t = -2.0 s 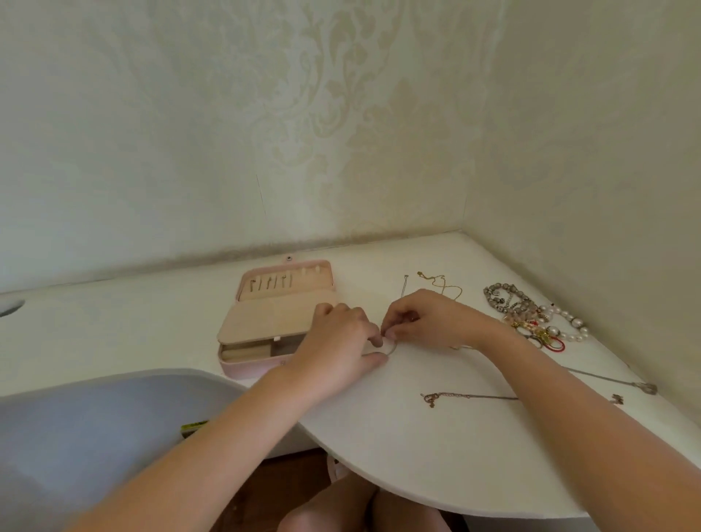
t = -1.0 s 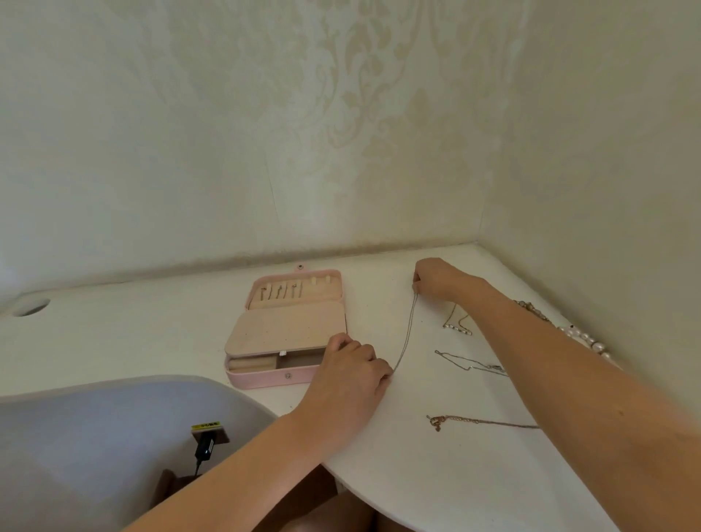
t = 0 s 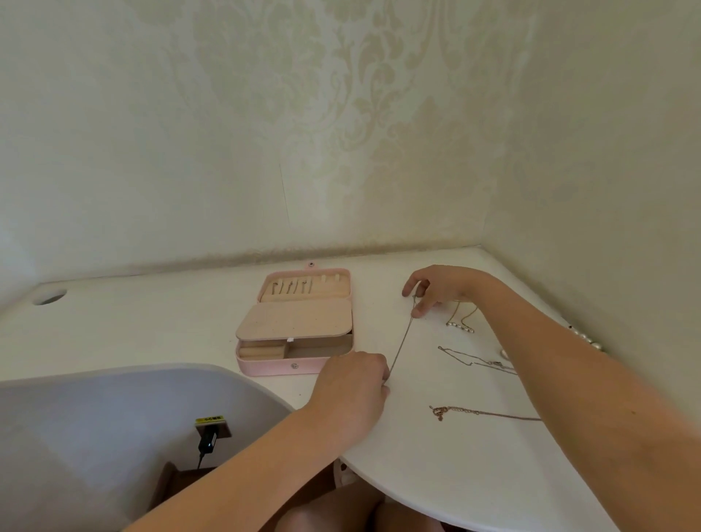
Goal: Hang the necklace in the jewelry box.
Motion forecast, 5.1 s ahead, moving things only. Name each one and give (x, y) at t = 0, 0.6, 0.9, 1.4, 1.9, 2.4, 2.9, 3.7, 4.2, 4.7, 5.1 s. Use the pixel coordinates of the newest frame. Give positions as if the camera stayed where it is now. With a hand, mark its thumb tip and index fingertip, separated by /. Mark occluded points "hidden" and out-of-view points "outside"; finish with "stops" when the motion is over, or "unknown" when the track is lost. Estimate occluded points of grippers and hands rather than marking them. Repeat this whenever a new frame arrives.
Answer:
pink jewelry box: (297, 322) (297, 322) (297, 322) (297, 322) (297, 322) (310, 323) (309, 319) (307, 311) stops
fine silver necklace: (403, 340) (403, 344) (401, 346) (396, 346) (386, 295) (331, 234) (326, 219) (321, 231) (322, 254) (323, 264) (322, 264)
left hand: (385, 372)/(387, 365) (380, 377)/(384, 366) (376, 388)/(379, 373) (373, 401)/(371, 382) (370, 397)/(376, 397) (312, 285)/(317, 282) (324, 285)/(311, 286) (317, 277)/(307, 277) (317, 275)/(308, 277) (317, 288)/(306, 289) (318, 290)/(305, 290)
right hand: (413, 317)/(405, 298) (424, 314)/(417, 303) (412, 317)/(408, 305) (412, 300)/(413, 303) (379, 213)/(374, 204) (326, 171)/(315, 167) (304, 163)/(295, 160) (308, 186)/(301, 179) (308, 219)/(301, 216) (322, 239)/(319, 238) (318, 241)/(314, 237)

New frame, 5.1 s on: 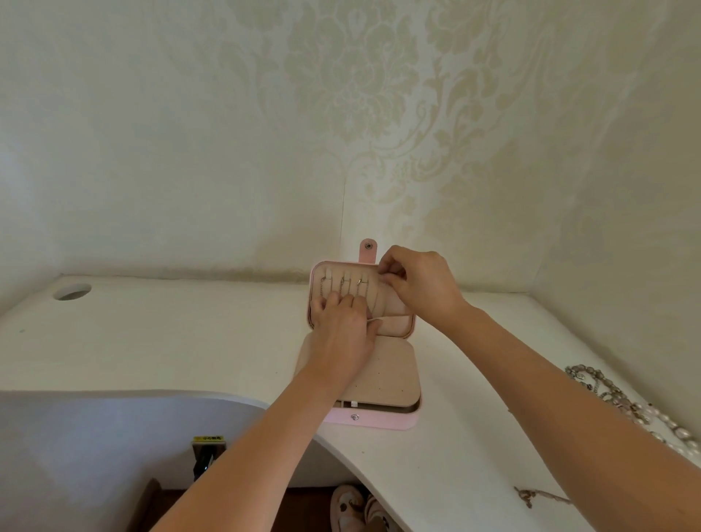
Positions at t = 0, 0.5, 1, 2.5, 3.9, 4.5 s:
pink jewelry box: (361, 349) (362, 348) (362, 348) (399, 354) (400, 362) (424, 376)
fine silver necklace: (380, 297) (378, 295) (379, 295) (410, 300) stops
gold necklace with beaded pendant: (521, 366) (521, 366) (521, 366) (521, 366) (537, 360) (538, 375)
left hand: (374, 326)/(362, 325) (373, 326)/(360, 325) (374, 328)/(362, 327) (408, 325)/(418, 320) (411, 325)/(420, 320) (517, 308)/(525, 321)
right hand: (385, 274)/(381, 269) (380, 271)/(378, 270) (382, 266)/(383, 261) (521, 338)/(516, 326) (517, 315)/(519, 318) (530, 293)/(515, 286)

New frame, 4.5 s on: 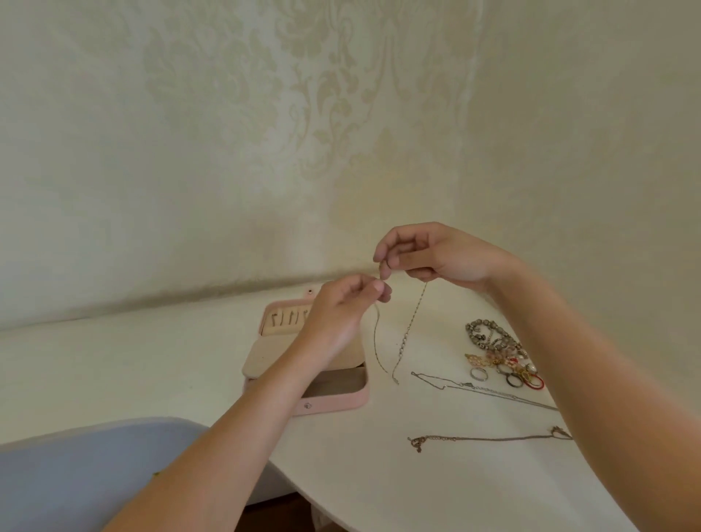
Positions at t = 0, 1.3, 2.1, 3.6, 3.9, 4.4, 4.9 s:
pink jewelry box: (309, 359) (312, 356) (308, 343) stops
gold necklace with beaded pendant: (396, 336) (386, 280) (328, 258) (339, 295) stops
left hand: (383, 281)/(390, 291) (332, 313)/(334, 320) (336, 307)/(325, 308) stops
right hand: (392, 266)/(376, 262) (362, 208)/(354, 218) (314, 197)/(309, 197) (341, 276)/(342, 278) (357, 294)/(345, 289) (340, 262)/(337, 265) (338, 265)/(335, 267)

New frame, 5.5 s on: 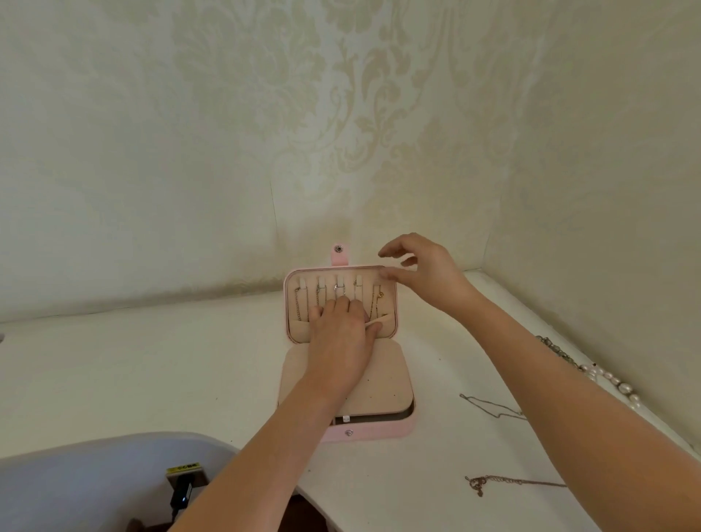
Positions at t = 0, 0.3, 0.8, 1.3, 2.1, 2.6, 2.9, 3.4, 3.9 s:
pink jewelry box: (346, 355) (347, 355) (349, 356) (350, 372) (353, 382) (353, 382) (353, 382) (350, 369) (350, 358)
long silver pendant necklace: (498, 409) (498, 409) (498, 409) (498, 409) (578, 441) (480, 354) (459, 287) (401, 264) (371, 252)
left hand: (378, 315)/(363, 312) (378, 317)/(362, 316) (375, 317)/(363, 317) (370, 321)/(370, 317) (498, 321)/(506, 350) (424, 267)/(421, 295) (364, 289)/(372, 298) (368, 323)/(364, 319) (369, 320)/(366, 318)
right hand: (379, 274)/(379, 256) (371, 285)/(368, 269) (380, 288)/(377, 278) (489, 403)/(479, 390) (518, 331)/(514, 337) (482, 235)/(487, 248) (445, 175)/(435, 154) (377, 169)/(361, 167) (357, 148)/(345, 149)

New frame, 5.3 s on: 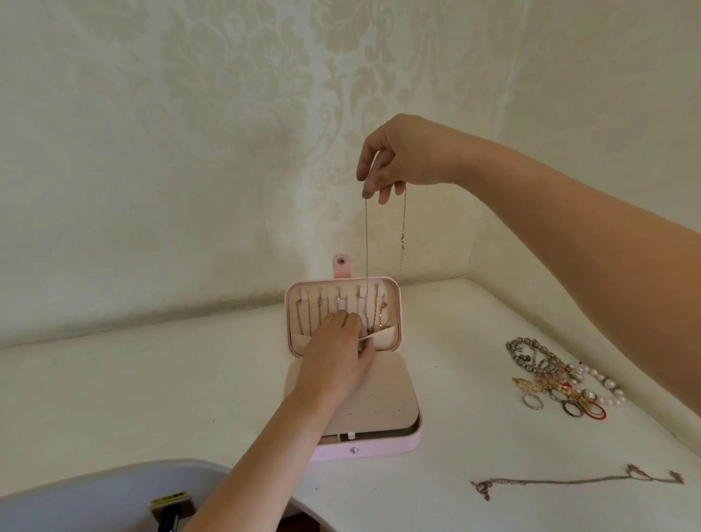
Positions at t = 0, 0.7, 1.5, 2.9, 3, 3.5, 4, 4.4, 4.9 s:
pink jewelry box: (350, 370) (351, 370) (351, 370) (350, 371) (350, 371) (350, 370) (351, 377) (351, 392) (369, 436)
long silver pendant necklace: (384, 263) (370, 283) (375, 312) (376, 310) (376, 310) (378, 312) (365, 325) stops
rose gold chain necklace: (576, 482) (576, 482) (576, 482) (576, 482) (576, 482) (576, 482) (576, 482) (478, 479) (595, 484)
left hand: (368, 336)/(361, 335) (367, 336)/(362, 335) (367, 338)/(361, 336) (367, 334)/(360, 333) (369, 332)/(361, 330) (367, 334)/(360, 333) (362, 337)/(360, 335) (370, 349)/(372, 338) (534, 528)/(525, 492)
right hand: (369, 188)/(364, 183) (363, 234)/(359, 228) (379, 284)/(373, 282) (377, 284)/(374, 284) (376, 281)/(376, 280) (371, 290)/(368, 284) (444, 380)/(435, 367) (498, 507)/(490, 491) (510, 495)/(510, 507)

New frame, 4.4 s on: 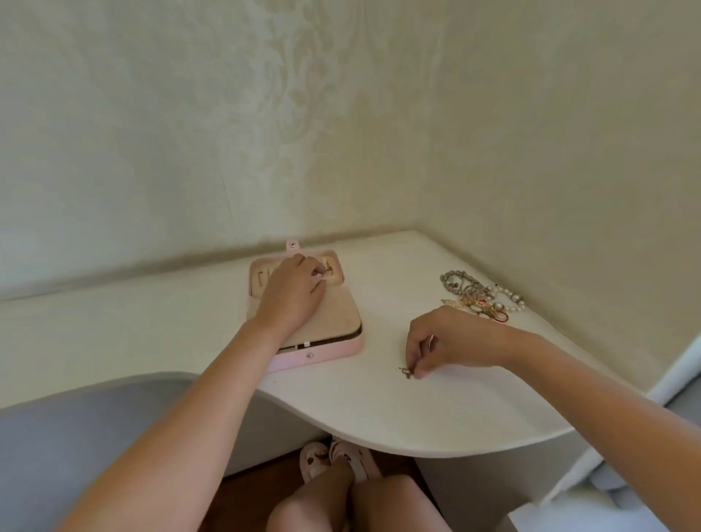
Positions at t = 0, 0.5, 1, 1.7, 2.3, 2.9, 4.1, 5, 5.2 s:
pink jewelry box: (303, 312) (311, 330) (311, 330) (311, 330) (311, 330) (311, 330) (307, 317) stops
rose gold chain necklace: (409, 372) (489, 360) (416, 373) (402, 358) (422, 379) (322, 254) (283, 201) (304, 201) (301, 207)
left hand: (320, 279)/(322, 272) (432, 380)/(427, 357) (389, 375)/(389, 372) (350, 309)/(361, 314) (371, 291)/(378, 306) (250, 289)/(239, 309) (291, 278)/(276, 278) (294, 301)/(280, 293) (293, 298)/(280, 292)
right hand: (413, 377)/(408, 368) (419, 365)/(418, 371) (442, 374)/(434, 377) (446, 377)/(438, 384) (372, 313)/(370, 331) (377, 160)/(373, 164) (247, 124)/(247, 131) (271, 124)/(270, 127) (273, 133)/(266, 128)

